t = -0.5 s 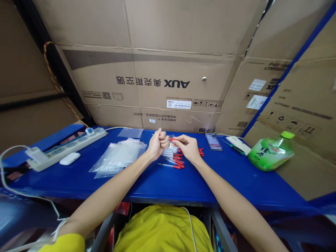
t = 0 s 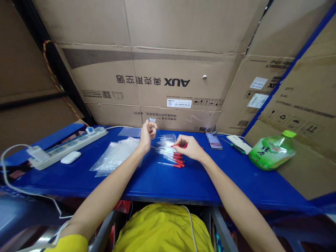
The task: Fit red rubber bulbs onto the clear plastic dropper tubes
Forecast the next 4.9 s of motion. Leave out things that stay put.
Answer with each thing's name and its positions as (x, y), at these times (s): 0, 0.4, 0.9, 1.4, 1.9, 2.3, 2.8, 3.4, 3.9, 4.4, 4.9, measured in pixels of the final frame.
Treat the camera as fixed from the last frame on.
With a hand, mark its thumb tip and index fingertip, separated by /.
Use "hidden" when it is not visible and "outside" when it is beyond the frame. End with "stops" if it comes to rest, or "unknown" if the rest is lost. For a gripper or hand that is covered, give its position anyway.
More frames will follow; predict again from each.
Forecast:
red rubber bulb: (173, 146) (173, 161) hidden hidden hidden hidden hidden hidden hidden hidden hidden
clear plastic dropper tube: (164, 146) (163, 161) hidden hidden hidden hidden hidden hidden hidden hidden hidden
clear dropper with red bulb: hidden hidden hidden hidden hidden hidden hidden (193, 173) (183, 159) hidden hidden
left hand: (150, 119)/(156, 128) (169, 144)/(167, 145) (170, 153)/(172, 154) (170, 153)/(172, 153) (170, 156)/(172, 155) (166, 152)/(169, 153) (165, 170)/(165, 167) (168, 142)/(156, 144) (174, 147)/(172, 147) (174, 142)/(175, 144) (175, 141)/(174, 141)
right hand: (174, 148)/(176, 148) (174, 164)/(176, 162) (180, 152)/(179, 154) (186, 162)/(185, 163) (188, 150)/(187, 150) (189, 134)/(189, 132) (179, 157)/(178, 158) (178, 176)/(179, 171) (174, 154)/(177, 149) (185, 137)/(185, 138) (191, 155)/(189, 154)

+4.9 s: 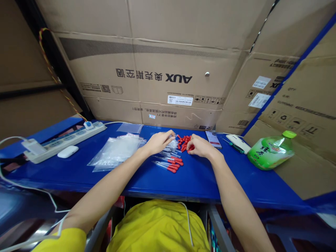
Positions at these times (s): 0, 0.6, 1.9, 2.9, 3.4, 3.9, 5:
red rubber bulb: hidden (182, 133) (178, 133) (179, 134) (176, 134) stops
right hand: (190, 153)/(188, 151) (182, 135)/(182, 132) (178, 135)/(179, 134) (178, 138)/(177, 135) (177, 136)/(177, 135) (178, 137)/(178, 136) (176, 138)/(176, 138)

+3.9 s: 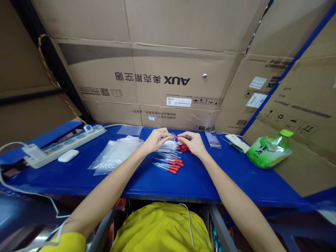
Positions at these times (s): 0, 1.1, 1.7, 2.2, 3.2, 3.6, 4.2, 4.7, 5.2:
clear plastic dropper tube: (171, 137) (169, 138) (168, 142) (166, 155) (165, 159) hidden hidden hidden hidden
red rubber bulb: (176, 137) (175, 138) (176, 142) (175, 156) (177, 157) hidden hidden hidden hidden
left hand: (174, 138)/(175, 139) (173, 139)/(175, 139) (173, 143)/(175, 143) (170, 156)/(171, 155) (168, 153)/(170, 152) (167, 144)/(169, 142) (173, 142)/(171, 145) stops
right hand: (177, 139)/(177, 137) (176, 140)/(176, 139) (175, 146)/(175, 144) (174, 158)/(177, 158) (182, 143)/(184, 147) (187, 144)/(188, 146) (186, 152)/(184, 148) (182, 149)/(184, 147) (186, 150)/(181, 147)

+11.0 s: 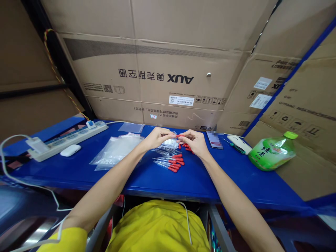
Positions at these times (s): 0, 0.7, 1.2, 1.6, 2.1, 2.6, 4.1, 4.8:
clear plastic dropper tube: (173, 136) (173, 135) (172, 133) (172, 134) (172, 135) (168, 153) hidden hidden
red rubber bulb: (178, 136) (179, 135) (179, 133) (178, 134) (179, 136) (176, 153) hidden hidden
left hand: (176, 137)/(177, 140) (176, 135)/(176, 139) (175, 133)/(175, 135) (176, 135)/(175, 137) (176, 137)/(175, 137) (166, 156)/(168, 154) (165, 148)/(167, 148) (171, 139)/(174, 139)
right hand: (179, 137)/(181, 137) (179, 137)/(180, 135) (181, 135)/(182, 134) (180, 136)/(181, 135) (179, 139)/(179, 135) (175, 156)/(175, 155) (174, 151)/(177, 154) (193, 144)/(194, 146)

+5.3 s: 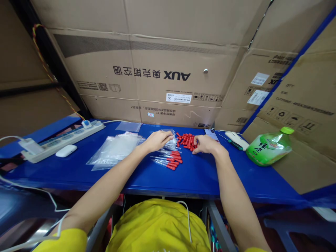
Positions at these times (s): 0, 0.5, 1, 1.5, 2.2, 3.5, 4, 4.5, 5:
clear plastic dropper tube: (171, 136) (171, 137) (167, 129) (169, 131) (171, 132) stops
red rubber bulb: hidden (201, 144) (202, 138) (179, 133) (176, 132) stops
left hand: (173, 137)/(171, 140) (174, 139)/(171, 141) (168, 129)/(167, 133) (171, 131)/(169, 135) (173, 133)/(174, 136) (173, 133)/(178, 132) stops
right hand: (194, 154)/(196, 146) (201, 153)/(201, 148) (202, 141)/(199, 140) (179, 134)/(179, 133) (175, 134)/(176, 133) (176, 132)/(177, 131) (177, 131)/(178, 132) (178, 130)/(178, 132) (178, 133)/(178, 131)

